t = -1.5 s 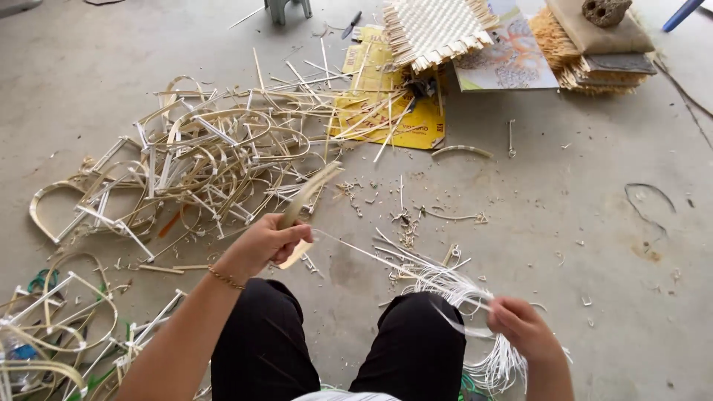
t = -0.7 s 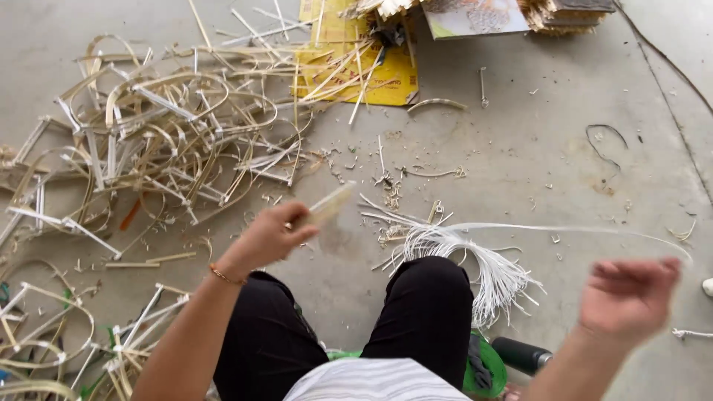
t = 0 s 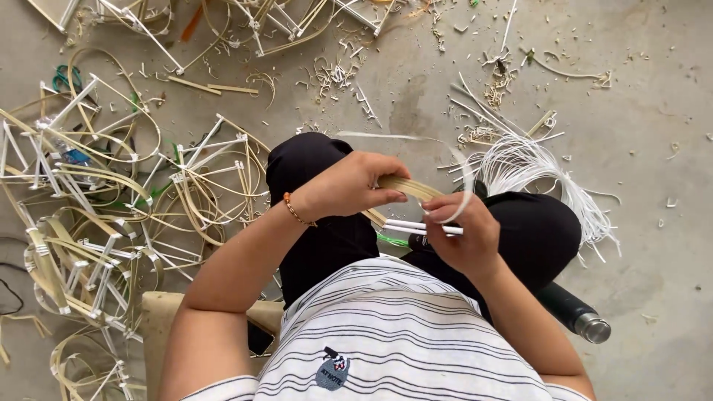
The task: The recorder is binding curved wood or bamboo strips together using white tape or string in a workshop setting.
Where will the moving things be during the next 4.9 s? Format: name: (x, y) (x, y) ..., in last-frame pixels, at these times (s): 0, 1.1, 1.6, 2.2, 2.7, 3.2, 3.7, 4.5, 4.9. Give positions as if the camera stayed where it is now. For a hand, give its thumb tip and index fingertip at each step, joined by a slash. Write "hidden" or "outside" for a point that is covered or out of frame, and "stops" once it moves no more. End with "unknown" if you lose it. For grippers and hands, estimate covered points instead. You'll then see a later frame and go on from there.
U-shaped bamboo frame with white crossbar: (410, 200) (435, 214) (412, 196) (440, 215) (437, 214) (414, 207) (439, 213) (452, 211) (436, 146)
white binding strip: (446, 150) (408, 149) (418, 196) (428, 176) (452, 152) (469, 233) (442, 137) (473, 143) (453, 104)
left hand: (402, 202)/(405, 180) (413, 219)/(422, 196) (412, 204)/(414, 190) (415, 226)/(421, 201) (405, 214)/(414, 194) (413, 213)/(414, 195) (408, 211)/(415, 194) (411, 212)/(437, 196) (355, 98)/(369, 76)
right hand: (428, 212)/(439, 210) (412, 191)/(412, 199) (408, 221)/(402, 218) (432, 164)/(430, 171) (468, 153)/(475, 163) (436, 217)/(441, 215) (442, 167)/(448, 169) (409, 169)/(405, 186) (532, 125)/(511, 125)

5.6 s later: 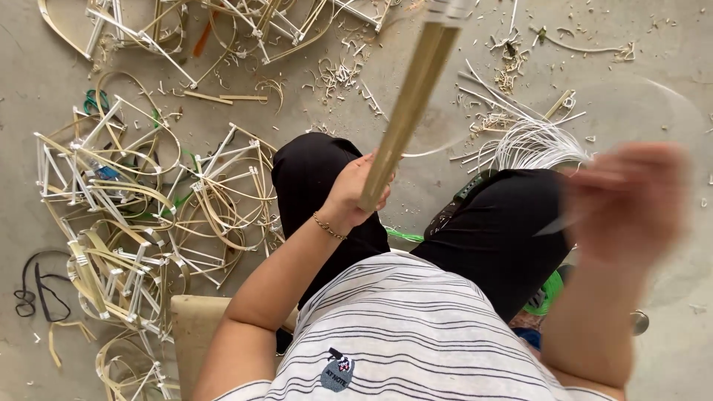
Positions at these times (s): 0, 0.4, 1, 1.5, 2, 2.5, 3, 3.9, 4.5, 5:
U-shaped bamboo frame with white crossbar: (410, 106) (458, 132) (459, 132) (452, 130) (468, 131) (458, 129) (477, 125) (396, 66) (369, 78) (416, 72)
white binding strip: (437, 150) (419, 176) (514, 183) (509, 177) (478, 127) (506, 179) (480, 135) (447, 230) (481, 215) (465, 200)
left hand: (380, 154)/(394, 159) (397, 168)/(422, 177) (398, 167)/(414, 183) (399, 166)/(417, 177) (397, 161)/(413, 174) (400, 161)/(416, 170) (400, 156)/(415, 167) (382, 129)/(394, 131) (393, 143)/(408, 147) (449, 144)/(449, 158)
right hand: (657, 175)/(640, 169) (463, 133)/(473, 119) (419, 178)/(424, 161) (431, 170)/(426, 159) (419, 172)/(427, 172) (423, 172)/(422, 167) (413, 191)/(410, 173) (477, 199)/(476, 194) (456, 248)/(445, 260) (467, 262)/(460, 278)

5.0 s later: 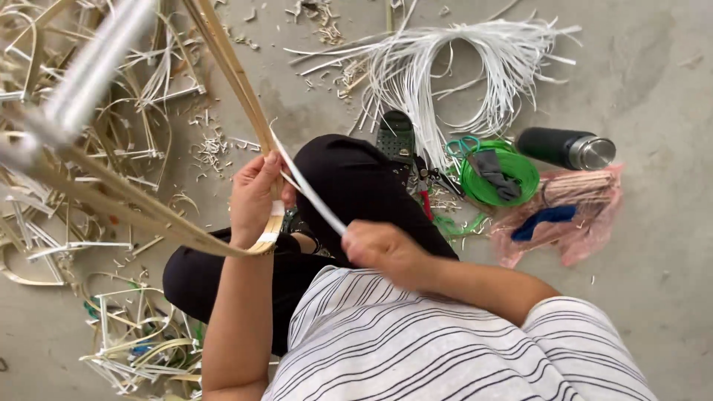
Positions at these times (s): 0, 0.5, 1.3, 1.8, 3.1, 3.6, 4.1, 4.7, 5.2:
U-shaped bamboo frame with white crossbar: (167, 139) (219, 19) (236, 40) (260, 83) (99, 390) outside (113, 356) (196, 286) (220, 292)
white binding strip: (312, 195) (363, 166) (376, 155) hidden hidden hidden hidden hidden hidden
green-handled scissors: (463, 149) (466, 132) (412, 149) (439, 109) hidden hidden hidden hidden hidden
U-shaped bamboo frame with double white crossbar: hidden hidden hidden hidden hidden hidden hidden (244, 279) (267, 283)
left hand: (269, 154)/(284, 162) (299, 120)/(313, 107) (347, 105)/(364, 105) (328, 111)/(343, 107) (218, 197)/(210, 179) (173, 196)/(186, 171) (174, 205)/(212, 196) (244, 227)/(253, 232) (284, 259)/(288, 263)
right hand: (352, 248)/(368, 258) (471, 135)/(466, 134) (402, 177)/(415, 132) (442, 131)/(454, 109) (370, 213)/(347, 187) (336, 253)/(319, 216) (327, 186)/(315, 154) (386, 92)/(379, 89) (404, 90)/(394, 91)

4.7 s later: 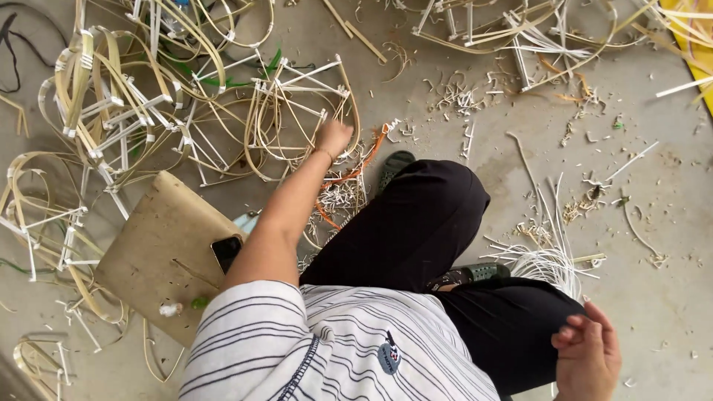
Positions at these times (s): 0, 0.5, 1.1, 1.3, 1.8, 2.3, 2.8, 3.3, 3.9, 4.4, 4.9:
U-shaped bamboo frame with white crossbar: (317, 106) (325, 137) stops
U-shaped bamboo frame with double white crossbar: (284, 128) (280, 154) (679, 269) (704, 314) (667, 320) (618, 279) (569, 254) (578, 346) (571, 304) (560, 299) (565, 324)
dark gray sandpaper piece: hidden hidden hidden hidden hidden outside (483, 358) (541, 373) (576, 345) (578, 348) (497, 355)
left hand: (351, 125)/(344, 134) (310, 167)/(302, 170) (529, 217)/(544, 212) (546, 236)/(561, 232) (538, 243)/(548, 238) (528, 235)/(541, 226) (523, 282)/(525, 273) (522, 332)/(528, 323) (509, 321)/(508, 312) (499, 317)/(496, 311) (511, 328)/(516, 321)
right hand: (595, 323)/(589, 312) (581, 325)/(570, 310) (626, 334)/(650, 289) (625, 353)/(645, 331) (599, 377)/(617, 351) (541, 366)/(567, 330) (475, 357)/(484, 362) (542, 348)/(539, 348) (533, 320)/(525, 324) (540, 323)/(537, 328) (487, 343)/(474, 349)

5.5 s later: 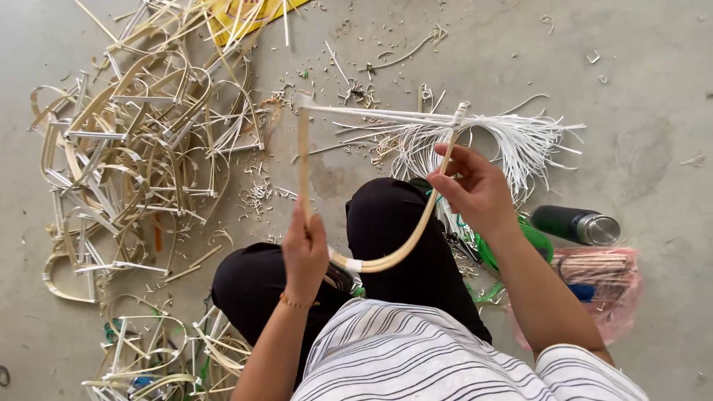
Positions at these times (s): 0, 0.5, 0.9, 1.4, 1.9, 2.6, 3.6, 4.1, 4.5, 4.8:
U-shaped bamboo frame with double white crossbar: (373, 189) (373, 201) (347, 275) (320, 254) (318, 272) (313, 271) (223, 252) (238, 306) (335, 314) (332, 334)
red-handled pruning shears: hidden hidden hidden hidden hidden hidden (463, 252) (501, 233) (437, 223) (464, 212)
left hand: (322, 218)/(308, 198) (327, 273)/(295, 241) (354, 191)/(351, 161) (330, 244)/(332, 220) (378, 299)/(374, 275) (370, 299)/(363, 274) (246, 214)/(258, 202) (294, 227)/(308, 214) (351, 232)/(357, 208) (337, 243)/(337, 210)
right hand: (440, 177)/(438, 152) (431, 172)/(419, 155) (361, 217)/(357, 206) (376, 202)/(392, 225) (398, 268)/(424, 279) (383, 290)/(399, 298) (475, 267)/(482, 259) (529, 235)/(528, 214) (446, 266)/(447, 201) (483, 253)/(462, 207)

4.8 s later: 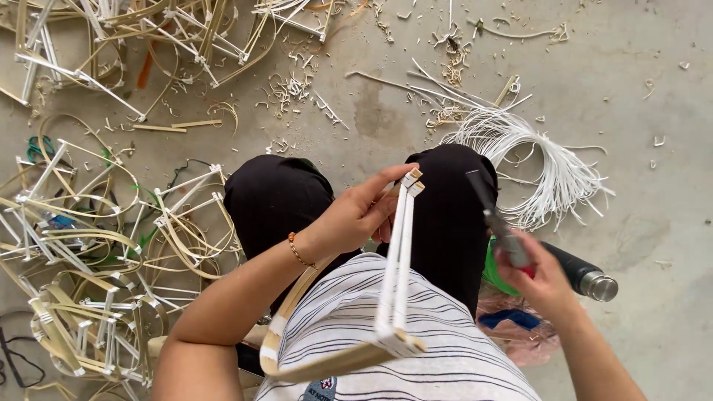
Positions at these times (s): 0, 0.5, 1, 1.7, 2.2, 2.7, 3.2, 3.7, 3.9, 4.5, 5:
U-shaped bamboo frame with double white crossbar: (351, 290) (355, 313) (355, 315) (344, 299) (359, 311) (353, 305) (343, 302) (349, 291) (351, 288) (351, 273) (347, 161)
red-handled pruning shears: (501, 228) (463, 228) (456, 231) (477, 224) (452, 234) (456, 235) (448, 238) (444, 232) (444, 230) (460, 215) hidden
left hand: (398, 201)/(416, 168) (404, 223)/(424, 196) (402, 225)/(422, 197) (394, 215)/(417, 179) (398, 217)/(413, 197) (403, 219)/(418, 201) (396, 227)/(415, 209) (398, 219)/(412, 205) (401, 215)/(415, 201) (408, 208)/(420, 188) (367, 74)/(397, 61)
right hand: (505, 272)/(509, 224) (465, 271)/(459, 249) (459, 270)/(458, 253) (476, 278)/(463, 225) (465, 285)/(456, 215) (469, 286)/(457, 214) (464, 284)/(445, 221) (453, 266)/(447, 225) (451, 263)/(450, 232) (467, 254)/(461, 223) (489, 243)/(488, 246)

